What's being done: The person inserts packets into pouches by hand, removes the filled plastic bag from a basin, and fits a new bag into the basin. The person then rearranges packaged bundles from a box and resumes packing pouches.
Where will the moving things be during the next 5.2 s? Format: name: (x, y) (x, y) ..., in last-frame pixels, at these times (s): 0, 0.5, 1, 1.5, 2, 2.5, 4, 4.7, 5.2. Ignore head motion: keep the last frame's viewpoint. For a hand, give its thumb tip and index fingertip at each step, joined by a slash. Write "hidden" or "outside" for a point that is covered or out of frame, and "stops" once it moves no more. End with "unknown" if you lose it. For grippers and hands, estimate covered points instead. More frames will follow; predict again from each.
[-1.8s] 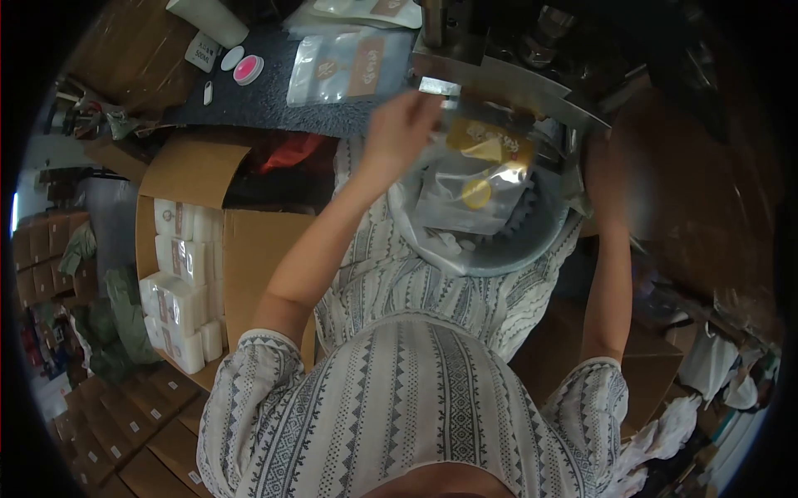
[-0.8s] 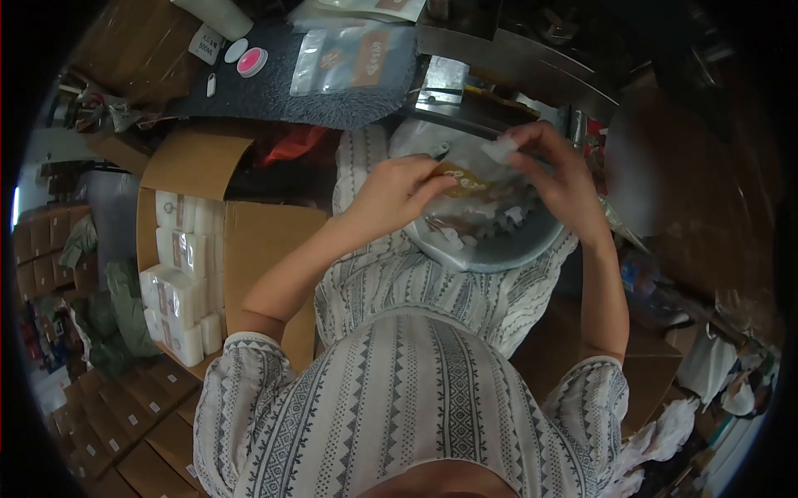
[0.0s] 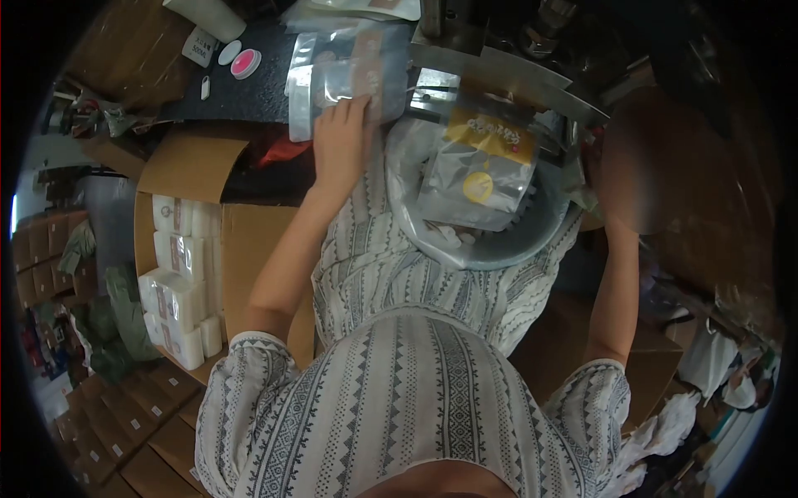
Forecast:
clear pouch with yellow label: (349, 85) (410, 145) (480, 172) (482, 165) hidden hidden hidden hidden hidden
clear pouch with yellow label: hidden (344, 61) (344, 61) (346, 105) (431, 155) (472, 176) hidden hidden hidden
plastic bag filled with pouches: (456, 224) (456, 224) (456, 224) (456, 224) (456, 224) (456, 224) (469, 213) (436, 226) (456, 204)
left hand: (377, 127)/(365, 98) (407, 162)/(405, 155) (481, 122)/(481, 132) (355, 132)/(348, 118) (424, 172)/(426, 164) (485, 123)/(484, 139) (435, 196)/(428, 196) (237, 185)/(248, 179) (476, 236)/(471, 186)
right hand: (596, 151)/(598, 140) (504, 158)/(498, 139) (588, 150)/(593, 132) (603, 154)/(603, 135) (476, 172)/(484, 144) (535, 198)/(533, 197) (553, 211)/(564, 213) (584, 242)/(585, 233) (459, 247)/(460, 245)

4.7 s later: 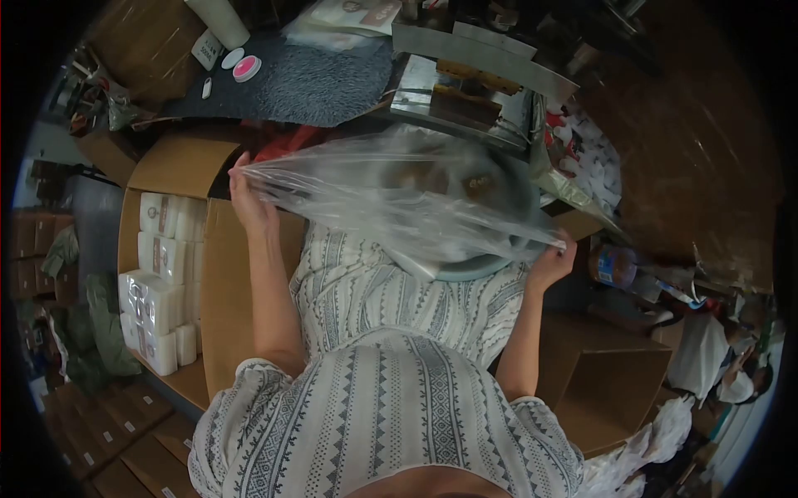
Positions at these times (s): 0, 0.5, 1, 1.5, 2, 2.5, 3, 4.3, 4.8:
plastic bag filled with pouches: (411, 197) (432, 192) (431, 192) (429, 196) (434, 202) (433, 200) (434, 200) (583, 411) outside
blue-gray plastic basin: (459, 209) (459, 209) (459, 209) (459, 209) (459, 209) (459, 209) (459, 209) (446, 195) (449, 199)
left hand: (228, 170)/(239, 164) (451, 232)/(446, 186) (444, 176)/(453, 184) (435, 186)/(455, 170) (421, 183)/(423, 173) (455, 194)/(457, 191) (450, 187)/(453, 177) (356, 153)/(368, 157) (365, 167)/(381, 176)
right hand: (558, 235)/(558, 227) (435, 236)/(435, 234) (439, 204)/(442, 201) (452, 186)/(445, 185) (485, 194)/(482, 202) (450, 178)/(448, 187) (466, 168)/(452, 177) (632, 459)/(627, 450) (618, 477)/(620, 492)

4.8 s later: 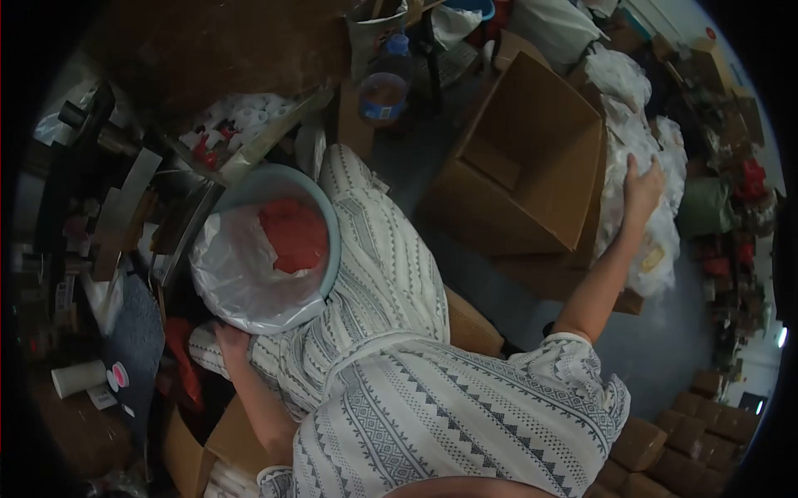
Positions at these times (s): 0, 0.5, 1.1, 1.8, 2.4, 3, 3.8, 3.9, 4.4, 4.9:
plastic bag filled with pouches: (646, 237) (618, 228) (618, 228) (618, 228) (618, 228) (618, 228) hidden hidden hidden hidden
empty clear plastic liner bag: (239, 274) (239, 274) (248, 304) (234, 304) (248, 268) (250, 259) (265, 260) (260, 261) (234, 290) (253, 263)
blue-gray plastic basin: (267, 248) (267, 248) (283, 241) (263, 251) (263, 249) (260, 257) (289, 244) (285, 243) (260, 264) (252, 258)
left hand: (216, 313)/(231, 301) (253, 319)/(253, 308) (246, 335)/(243, 338) (274, 323)/(269, 332) (277, 314)/(263, 317) (212, 325)/(218, 321) (182, 281)/(175, 275) (183, 281)/(174, 275) (173, 292)/(171, 285) (177, 464)/(176, 448)
right hand: (631, 154)/(653, 156) (307, 197)/(315, 173) (306, 187)/(316, 170) (327, 299)/(318, 298) (338, 245)/(340, 238) (270, 177)/(276, 173) (253, 183)/(239, 179) (256, 183)/(241, 177) (232, 276)/(214, 270) (275, 275)/(275, 271)

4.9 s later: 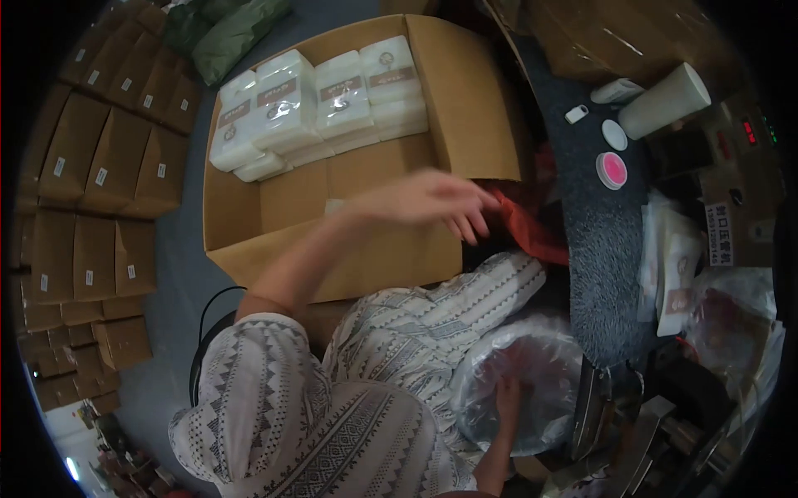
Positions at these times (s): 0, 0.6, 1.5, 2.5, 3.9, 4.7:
empty clear plastic liner bag: (521, 383) (522, 385) (521, 382) (535, 433) stops
bundle of white printed pouches: (282, 100) (285, 100) (299, 115) (494, 438) (477, 407) (510, 440)
left hand: (478, 204)/(493, 209) (293, 99)/(300, 96) (268, 129)/(256, 99) (469, 385)/(471, 378) (475, 374)/(483, 375) (470, 449)/(521, 417)
right hand: (498, 381)/(501, 375) (490, 391)/(495, 385) (495, 376)/(501, 368) (547, 444)/(551, 408) (517, 415)/(510, 399) (497, 441)/(502, 439)

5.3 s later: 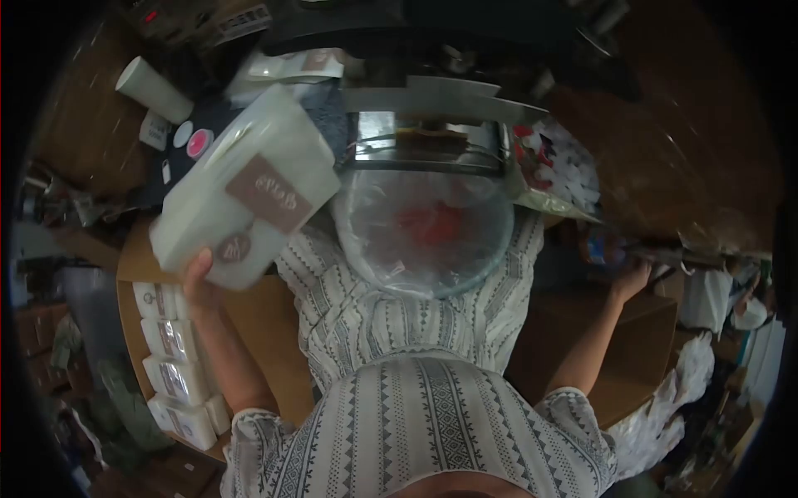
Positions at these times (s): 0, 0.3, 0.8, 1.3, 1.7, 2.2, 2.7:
clear pouch with yellow label: hidden hidden hidden hidden hidden (304, 177) (385, 194)
bundle of white printed pouches: (249, 193) (274, 110) (275, 95) (271, 100) (272, 112) (280, 117) (280, 117)
left hand: (200, 255)/(197, 217) (229, 125)/(236, 103) (248, 105)/(234, 83) (329, 81)/(305, 53) (313, 125)/(287, 93) (308, 205)/(306, 192) (373, 220)/(373, 212)
right hand: (636, 251)/(639, 250) (630, 244)/(633, 242) (632, 236)/(636, 232) (594, 259)/(599, 250) (564, 182)/(567, 172) (553, 160)/(553, 156) (451, 193)/(440, 178)

